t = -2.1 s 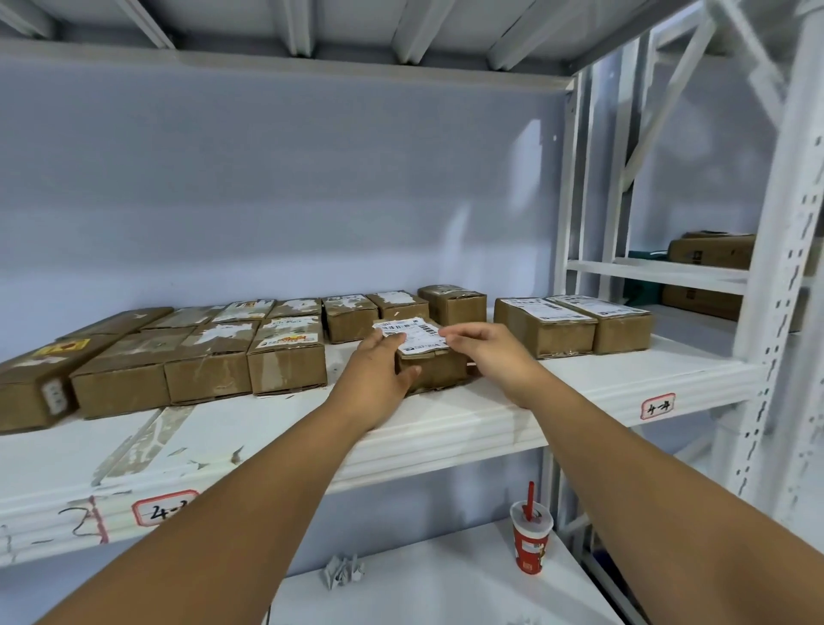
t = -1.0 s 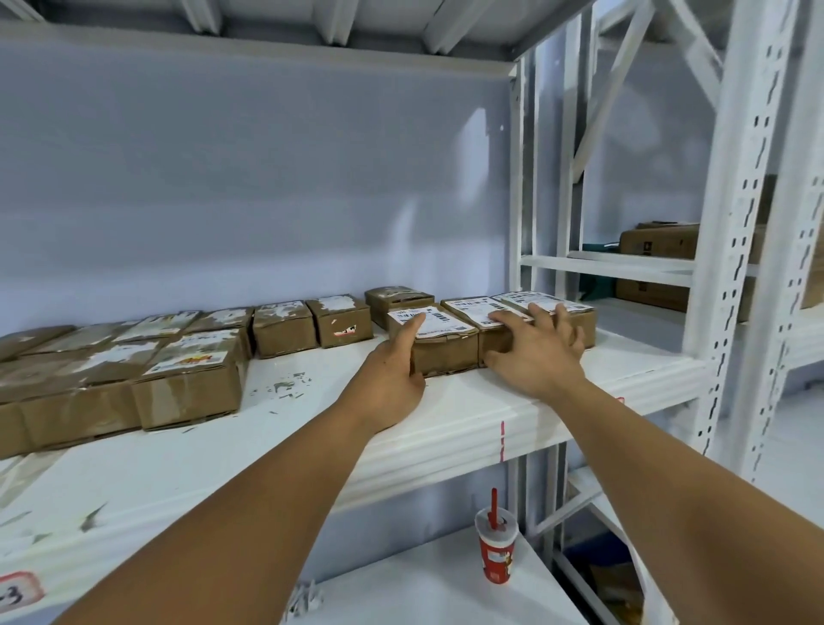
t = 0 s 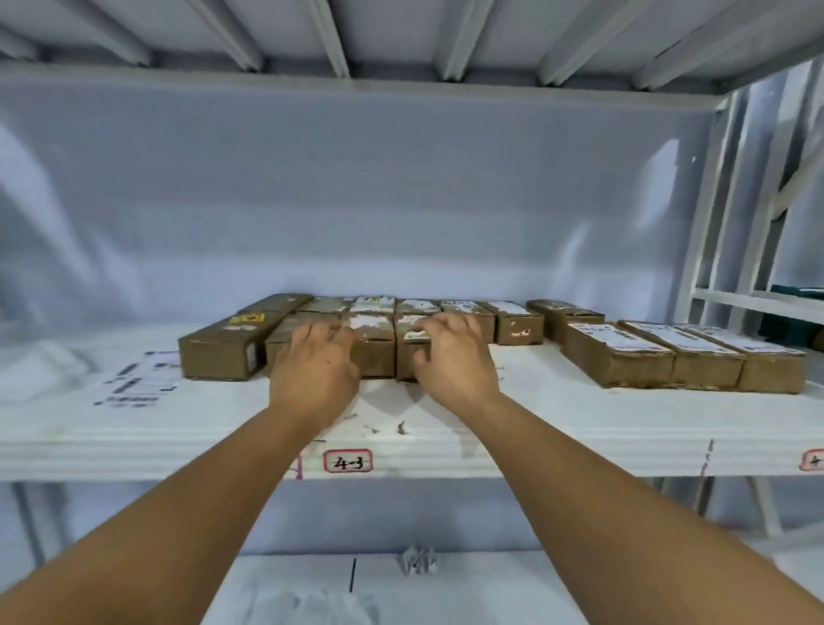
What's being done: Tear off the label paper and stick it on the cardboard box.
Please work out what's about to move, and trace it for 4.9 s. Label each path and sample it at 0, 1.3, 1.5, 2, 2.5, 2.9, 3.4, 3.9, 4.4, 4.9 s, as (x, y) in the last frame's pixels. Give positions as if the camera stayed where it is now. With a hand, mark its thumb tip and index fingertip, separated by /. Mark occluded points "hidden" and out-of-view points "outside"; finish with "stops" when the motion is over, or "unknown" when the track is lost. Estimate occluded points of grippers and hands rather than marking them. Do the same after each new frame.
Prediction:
white printed shipping label: (144, 378) (101, 370) (98, 365) (160, 366) (188, 355) (153, 327) (155, 309) (137, 313) (151, 323) (163, 339)
left hand: (346, 355)/(349, 329) (129, 383)/(151, 373) (139, 374)/(154, 375) (180, 336)/(204, 358) (178, 354)/(172, 333) (190, 351)/(163, 320) (187, 359)/(189, 351) (176, 356)/(178, 348) (190, 356)/(185, 347) (188, 358)/(193, 355)
right hand: (423, 344)/(414, 318) (187, 362)/(180, 359) (186, 346)/(183, 337) (194, 334)/(194, 352) (223, 330)/(227, 323) (222, 341)/(213, 344) (202, 350)/(185, 355) (197, 363)/(177, 354) (195, 364)/(190, 357) (198, 360)/(215, 347)

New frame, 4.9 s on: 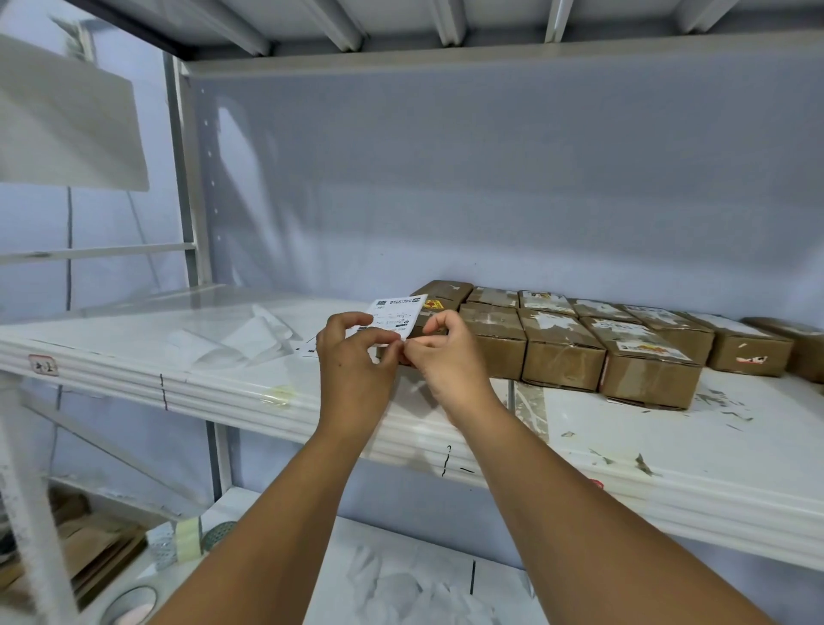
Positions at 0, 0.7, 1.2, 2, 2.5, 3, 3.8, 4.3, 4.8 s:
small cardboard box with torn white and orange sticker: (644, 363) (644, 363) (644, 363) (644, 363) (644, 363) (644, 363) (644, 363) (644, 363) (663, 363)
white printed shipping label: (390, 321) (381, 332) (375, 329) (399, 339) (388, 346) (377, 353) (438, 323) (636, 294) (715, 311)
white label backing sheet: hidden hidden (440, 325) (403, 209) (238, 294) (247, 331) (247, 331) (247, 331) hidden
left hand: (392, 340)/(397, 338) (353, 325)/(365, 329) (310, 327)/(321, 324) (328, 328)/(342, 327) unknown
right hand: (403, 344)/(422, 333) (395, 340)/(405, 340) (476, 320)/(467, 313) (430, 225)/(411, 221) (285, 311)/(280, 320) (325, 279)/(315, 290) (490, 344)/(476, 329) (668, 294)/(666, 277) (733, 324)/(730, 307)

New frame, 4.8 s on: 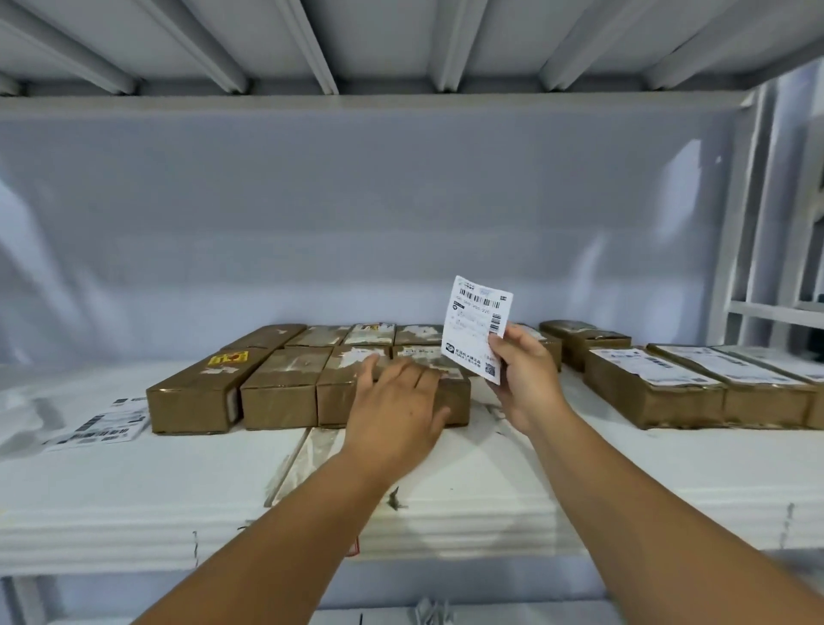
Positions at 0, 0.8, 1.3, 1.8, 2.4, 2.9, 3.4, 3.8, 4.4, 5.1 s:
small cardboard box with torn white and orange sticker: (434, 385) (455, 401) (465, 409) stops
white printed shipping label: (475, 329) (477, 344) (474, 347) (458, 346) (456, 354) (455, 354) (456, 361) (454, 357) (452, 368) (459, 375)
left hand: (451, 396)/(439, 361) (445, 395)/(432, 352) (456, 392)/(433, 343) (455, 402)/(434, 344) (452, 394)/(444, 366) (450, 394)/(445, 376) (451, 395)/(448, 386) (450, 394)/(449, 388) (450, 395)/(448, 389) (453, 393)/(454, 380)
right hand: (490, 338)/(485, 324) (494, 354)/(485, 337) (489, 351)/(486, 340) (471, 349)/(467, 333) (473, 354)/(467, 335) (472, 357)/(466, 336) (469, 366)/(482, 317) (470, 363)/(457, 342) (470, 368)/(450, 373) (482, 370)/(474, 361)

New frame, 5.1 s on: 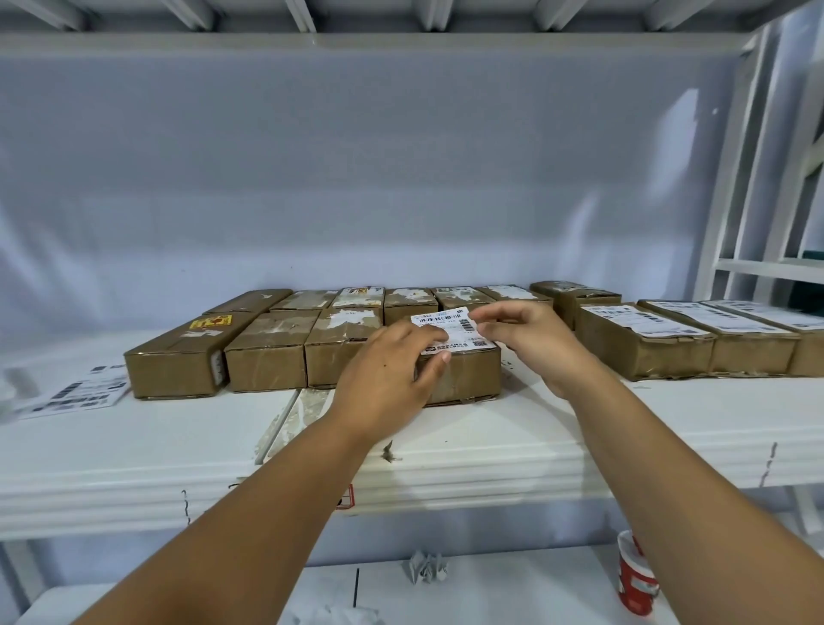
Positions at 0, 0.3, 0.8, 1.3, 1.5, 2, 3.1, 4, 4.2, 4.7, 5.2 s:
small cardboard box with torn white and orange sticker: (457, 361) (459, 359) (458, 360) (461, 360) (462, 356) (468, 352) (574, 341) stops
small cardboard box with torn white sticker patch: (340, 347) (340, 347) (340, 347) (340, 347) (340, 347) (340, 347) (340, 347) (340, 347) (340, 347) (348, 345) (358, 346)
white printed shipping label: (452, 331) (454, 334) (452, 333) (459, 336) (459, 332) (467, 328) (568, 319) (577, 318) stops
left hand: (446, 348)/(446, 336) (447, 349)/(449, 338) (445, 349)/(448, 336) (446, 353)/(451, 333) (448, 354)/(443, 321) (460, 359)/(454, 327) (563, 361)/(560, 315) (494, 356)/(501, 320) (398, 354)/(406, 324) (328, 372)/(313, 321) (337, 377)/(347, 326)
right hand: (474, 326)/(467, 317) (480, 328)/(460, 321) (476, 305)/(455, 291) (444, 317)/(424, 324) (469, 293)/(455, 300) (487, 364)/(482, 332) (622, 325)/(621, 321) (527, 336)/(515, 333) (457, 347)/(443, 341) (351, 359)/(358, 322) (372, 338)/(379, 319)

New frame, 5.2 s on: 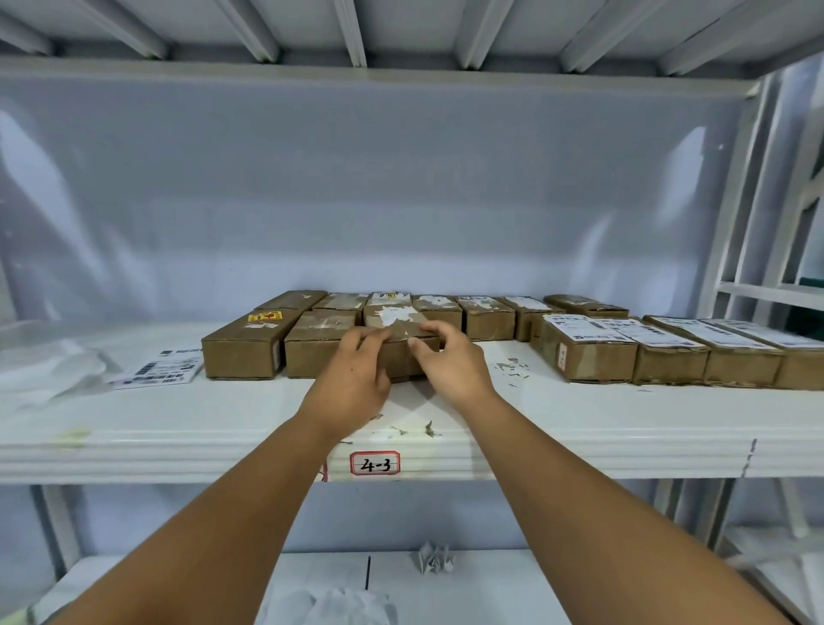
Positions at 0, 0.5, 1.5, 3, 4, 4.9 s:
small cardboard box with torn white sticker patch: (397, 343) (410, 351) (476, 358) (494, 357) stops
white printed shipping label: (161, 367) (161, 367) (161, 367) hidden (371, 329) (347, 312)
left hand: (382, 368)/(391, 325) (399, 359)/(399, 334) (419, 356)/(426, 336) (154, 346)/(150, 360) (321, 344)/(324, 337) (353, 367)/(360, 362)
right hand: (412, 336)/(417, 320) (422, 335)/(423, 331) (476, 327)/(472, 324) (258, 372)/(244, 388) (372, 336)/(368, 322) (362, 364)/(359, 362)

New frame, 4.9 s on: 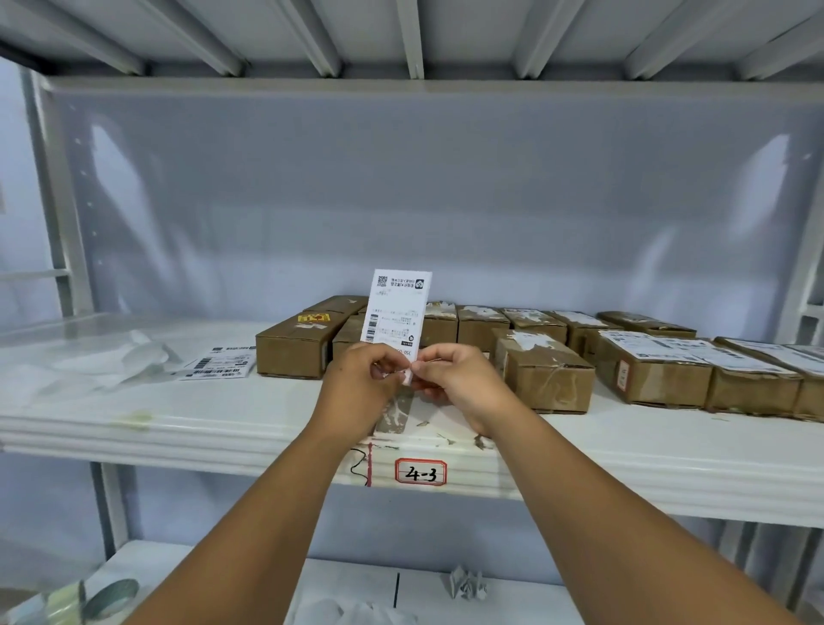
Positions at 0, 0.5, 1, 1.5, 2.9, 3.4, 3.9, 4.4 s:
white printed shipping label: (395, 316) (395, 322) (395, 320) (391, 330) (387, 337) (385, 352) (379, 330) (350, 310)
white label backing sheet: hidden hidden hidden hidden hidden (437, 353) (451, 331) (490, 283)
left hand: (401, 372)/(408, 367) (398, 369)/(405, 366) (395, 369)/(402, 369) (399, 372)/(408, 372) (392, 360)/(398, 363) (329, 342)/(347, 347) (331, 320)/(329, 326) (299, 336)/(287, 329)
right hand: (410, 369)/(407, 366) (404, 382)/(405, 364) (401, 384)/(401, 365) (413, 380)/(407, 365) (413, 373)/(405, 361) (470, 347)/(459, 358) (499, 324)/(482, 330) (571, 253)/(550, 245)

